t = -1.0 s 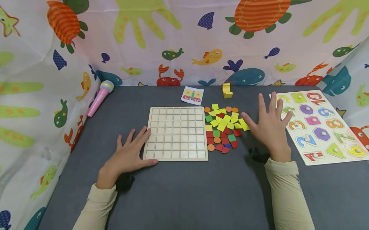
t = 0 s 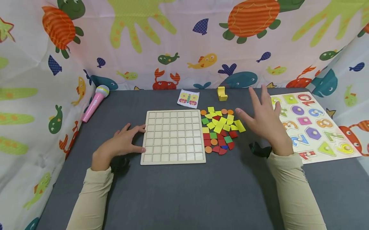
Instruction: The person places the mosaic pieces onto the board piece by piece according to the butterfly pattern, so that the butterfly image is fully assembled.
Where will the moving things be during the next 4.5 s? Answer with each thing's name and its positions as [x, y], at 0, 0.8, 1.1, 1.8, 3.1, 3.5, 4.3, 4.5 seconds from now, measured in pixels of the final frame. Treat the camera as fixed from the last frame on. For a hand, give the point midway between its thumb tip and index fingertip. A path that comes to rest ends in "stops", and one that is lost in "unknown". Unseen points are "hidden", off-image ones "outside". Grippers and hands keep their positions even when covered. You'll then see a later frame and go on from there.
yellow square tile: [209, 116] [209, 116] [209, 116] [209, 116] [207, 116] [210, 112] [176, 112] [167, 114]
right hand: [244, 100] [231, 92] [223, 92] [213, 107] [210, 117] [210, 111] [179, 112] [169, 114]

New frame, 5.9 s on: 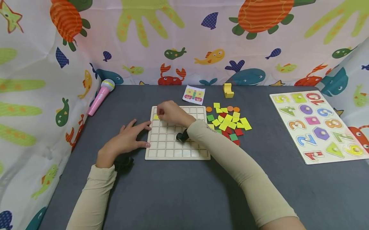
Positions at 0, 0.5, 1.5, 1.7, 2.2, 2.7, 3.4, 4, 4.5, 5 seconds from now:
yellow square tile: [217, 105] [217, 105] [217, 105] [217, 105] [215, 104] [212, 103] [178, 105] [164, 115] stops
right hand: [161, 116] [183, 113] [220, 111] [219, 110] [215, 106] [213, 102] [180, 104] [167, 113] [165, 115] [168, 123]

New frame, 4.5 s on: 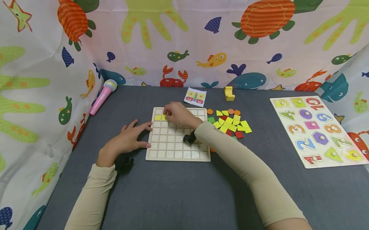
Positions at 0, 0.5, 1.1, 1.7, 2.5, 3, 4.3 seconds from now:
yellow quarter-circle tile: [219, 113] [219, 113] [219, 113] [219, 113] [216, 111] [199, 108] [171, 117]
right hand: [167, 116] [169, 124] [190, 116] [218, 112] [218, 110] [202, 107] [172, 117]

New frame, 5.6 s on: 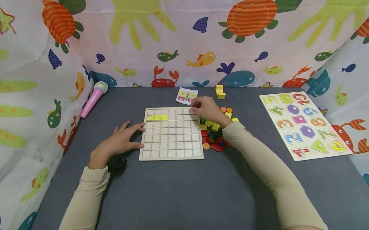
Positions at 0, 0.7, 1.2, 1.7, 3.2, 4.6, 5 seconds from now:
orange round tile: [201, 110] [201, 110] [201, 110] [201, 109] [172, 117] stops
right hand: [192, 109] [216, 109] [211, 109] [201, 110] [173, 116] [211, 106] [218, 109]

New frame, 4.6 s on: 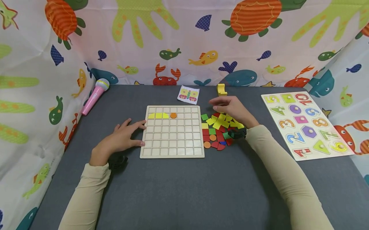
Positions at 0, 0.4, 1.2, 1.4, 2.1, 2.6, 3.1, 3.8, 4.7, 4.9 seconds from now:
yellow quarter-circle tile: [220, 110] [220, 110] [220, 110] [220, 110] [220, 110] [221, 110] [215, 107] [189, 110] [180, 116] [180, 116]
right hand: [213, 105] [220, 108] [227, 109] [233, 109] [222, 110] [221, 111] [216, 105] [192, 107] [183, 114] [183, 115]

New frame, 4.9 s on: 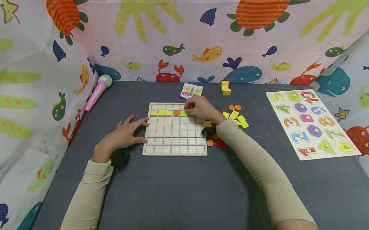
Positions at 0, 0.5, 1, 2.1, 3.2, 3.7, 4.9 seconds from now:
yellow square tile: hidden hidden hidden [225, 115] [224, 111] [206, 105] [190, 113]
right hand: [186, 112] [189, 112] [208, 109] [226, 114] [226, 111] [209, 105] [192, 113]

